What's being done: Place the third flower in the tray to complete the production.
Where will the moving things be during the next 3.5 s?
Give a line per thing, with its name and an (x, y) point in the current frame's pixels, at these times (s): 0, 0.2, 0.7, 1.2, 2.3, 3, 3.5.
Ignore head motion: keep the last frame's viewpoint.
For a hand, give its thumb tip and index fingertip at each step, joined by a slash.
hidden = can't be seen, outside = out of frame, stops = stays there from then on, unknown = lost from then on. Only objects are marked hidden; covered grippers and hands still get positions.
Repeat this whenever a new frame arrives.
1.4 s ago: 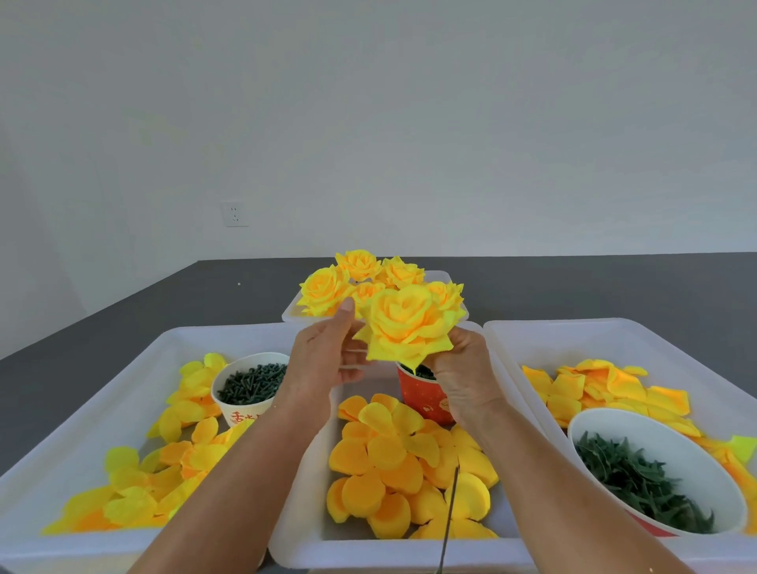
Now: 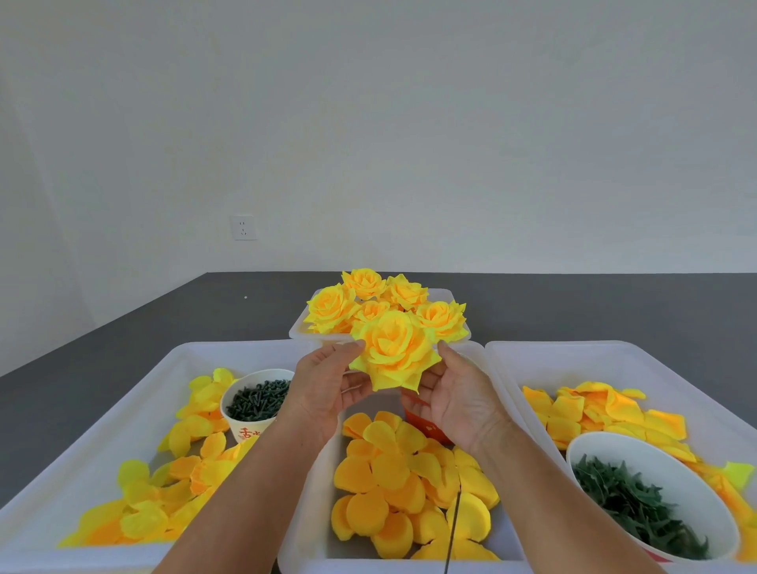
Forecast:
yellow artificial rose: (394, 349) (396, 351) (402, 351) (415, 320) (437, 278) (449, 277) (440, 295)
left hand: (366, 342)/(366, 344) (368, 344)/(368, 348) (375, 343)/(377, 353) (384, 305)/(386, 313) (405, 284)/(409, 289) (413, 286)/(416, 288) (419, 290)/(420, 295)
right hand: (429, 340)/(402, 350) (430, 332)/(399, 348) (428, 344)/(419, 347) (435, 321)/(435, 323) (452, 288)/(454, 288) (468, 281)/(470, 277) (453, 298)/(460, 301)

